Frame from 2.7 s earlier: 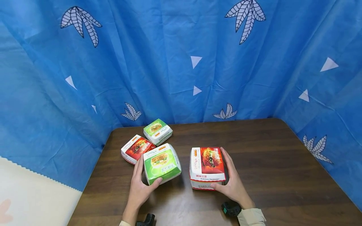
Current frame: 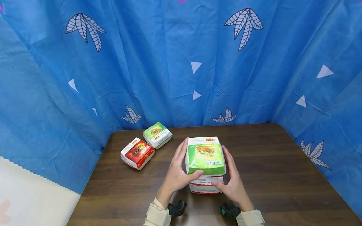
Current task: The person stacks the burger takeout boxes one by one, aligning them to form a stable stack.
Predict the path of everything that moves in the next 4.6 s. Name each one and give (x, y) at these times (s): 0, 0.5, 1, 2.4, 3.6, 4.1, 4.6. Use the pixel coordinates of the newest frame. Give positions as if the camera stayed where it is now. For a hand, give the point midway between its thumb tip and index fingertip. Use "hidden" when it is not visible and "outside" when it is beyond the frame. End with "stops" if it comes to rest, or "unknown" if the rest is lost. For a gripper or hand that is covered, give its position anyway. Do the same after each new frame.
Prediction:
left hand: (195, 155) (196, 155) (195, 154) (187, 155) (190, 162) (189, 162) (177, 161)

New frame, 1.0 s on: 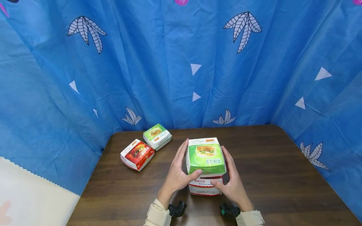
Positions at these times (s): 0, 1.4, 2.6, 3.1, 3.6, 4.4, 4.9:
left hand: (195, 155) (187, 156) (189, 163) (189, 163) (177, 161) (155, 161) (146, 161)

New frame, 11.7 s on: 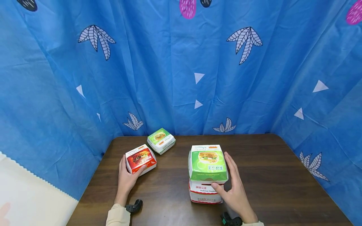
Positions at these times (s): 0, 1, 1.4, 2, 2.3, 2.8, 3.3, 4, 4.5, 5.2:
red and white burger box: (141, 160) (141, 159) (141, 157) (143, 154) (146, 153) (149, 150) (155, 149) (164, 146) (174, 145) (189, 146)
left hand: (132, 161) (131, 161) (131, 158) (133, 155) (135, 154) (138, 151) (144, 149) (153, 145) (164, 145) (178, 144)

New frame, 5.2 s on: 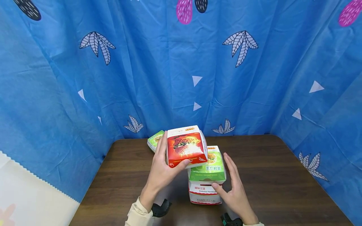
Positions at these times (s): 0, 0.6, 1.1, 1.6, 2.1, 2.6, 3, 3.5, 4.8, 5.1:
red and white burger box: (187, 147) (195, 147) (202, 148) (206, 149) (206, 149) (206, 148) (204, 147) (205, 148) stops
left hand: (176, 145) (185, 145) (192, 145) (197, 145) (197, 146) (198, 147) (195, 147) (196, 146) (198, 150) (196, 150)

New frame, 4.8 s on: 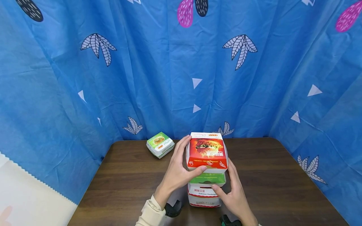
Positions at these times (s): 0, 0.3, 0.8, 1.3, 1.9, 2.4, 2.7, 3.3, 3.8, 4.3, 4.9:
left hand: (198, 151) (196, 151) (193, 151) (183, 150) (169, 147) (164, 149) (163, 151) (157, 151) (155, 150) stops

